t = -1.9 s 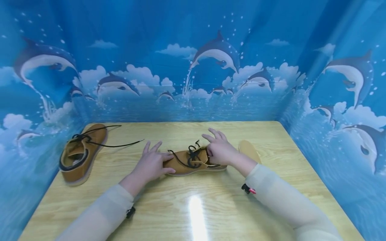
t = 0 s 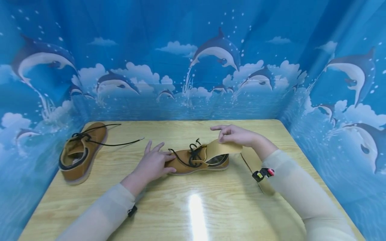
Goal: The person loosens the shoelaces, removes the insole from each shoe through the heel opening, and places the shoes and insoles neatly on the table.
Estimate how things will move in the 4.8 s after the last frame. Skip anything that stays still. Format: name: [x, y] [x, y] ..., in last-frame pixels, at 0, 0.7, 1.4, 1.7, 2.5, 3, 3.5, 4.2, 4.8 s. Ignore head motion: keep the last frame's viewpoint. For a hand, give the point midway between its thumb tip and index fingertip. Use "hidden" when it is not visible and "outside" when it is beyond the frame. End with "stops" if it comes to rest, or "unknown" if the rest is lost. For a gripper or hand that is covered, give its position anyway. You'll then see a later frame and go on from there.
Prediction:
tan insole: [223, 149] [242, 143] [267, 130] [278, 129] [279, 139] [277, 147] [271, 154] stops
right hand: [220, 143] [250, 135] [278, 125] [289, 127] [290, 136] [291, 148] [284, 158] unknown

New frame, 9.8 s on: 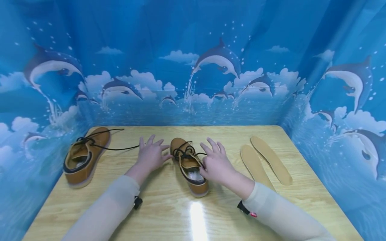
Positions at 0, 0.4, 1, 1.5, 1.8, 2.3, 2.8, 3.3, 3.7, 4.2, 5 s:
brown leather shoe with black laces: [189, 167] [190, 166] [188, 168] [189, 168] [183, 167] [173, 164] [154, 161] [138, 157] [127, 156] [122, 155] [120, 153]
left hand: [171, 151] [174, 152] [179, 159] [179, 159] [173, 155] [163, 150] [142, 147] [123, 144] [109, 143] [104, 143] [120, 137]
right hand: [204, 172] [203, 170] [199, 171] [209, 159] [217, 154] [225, 151] [231, 149] unknown

